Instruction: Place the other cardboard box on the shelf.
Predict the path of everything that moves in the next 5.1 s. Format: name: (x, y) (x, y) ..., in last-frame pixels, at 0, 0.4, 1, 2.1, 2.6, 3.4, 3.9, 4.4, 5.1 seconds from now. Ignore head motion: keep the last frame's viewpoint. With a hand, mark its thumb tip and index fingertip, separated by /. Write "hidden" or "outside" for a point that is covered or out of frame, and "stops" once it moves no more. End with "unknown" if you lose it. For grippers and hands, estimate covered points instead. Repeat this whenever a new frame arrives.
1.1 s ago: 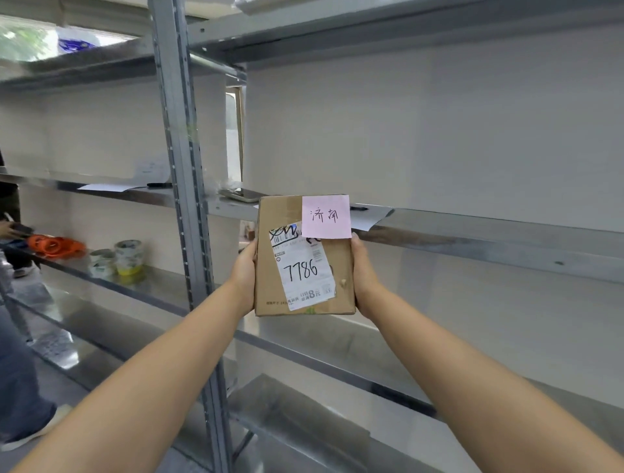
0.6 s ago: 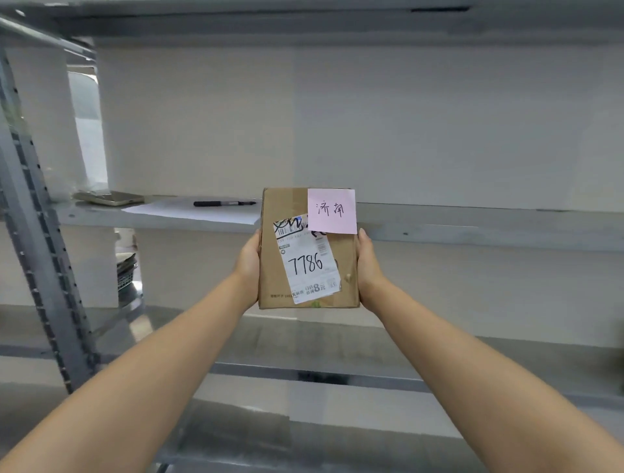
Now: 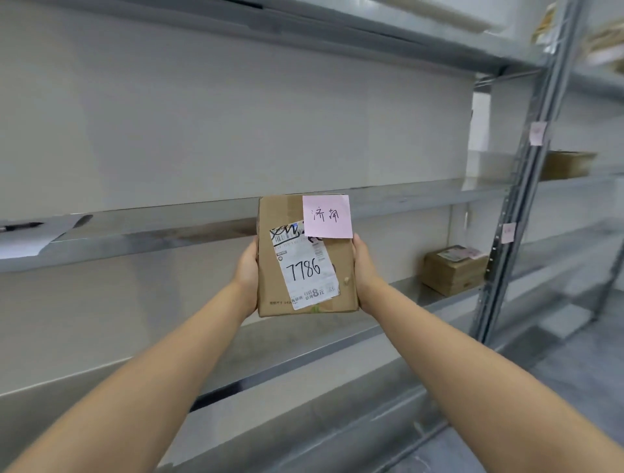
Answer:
cardboard box labeled 7786 with pink note: (307, 255) (399, 265) (519, 252) (546, 206) (537, 181) (484, 149) (475, 140) (468, 155) (473, 171)
left hand: (265, 236)/(296, 244) (357, 242)/(388, 252) (475, 225)/(506, 240) (525, 186)/(542, 198) (525, 166)/(539, 174) (480, 134)/(470, 139) (471, 133)/(437, 144) (446, 135)/(443, 141) (458, 152)/(466, 159)
right hand: (347, 234)/(317, 246) (443, 249)/(412, 258) (568, 240)/(534, 247) (581, 196)/(554, 204) (560, 171)/(537, 179) (510, 137)/(489, 144) (493, 146)/(486, 146) (489, 147)/(474, 156) (497, 144)/(477, 152)

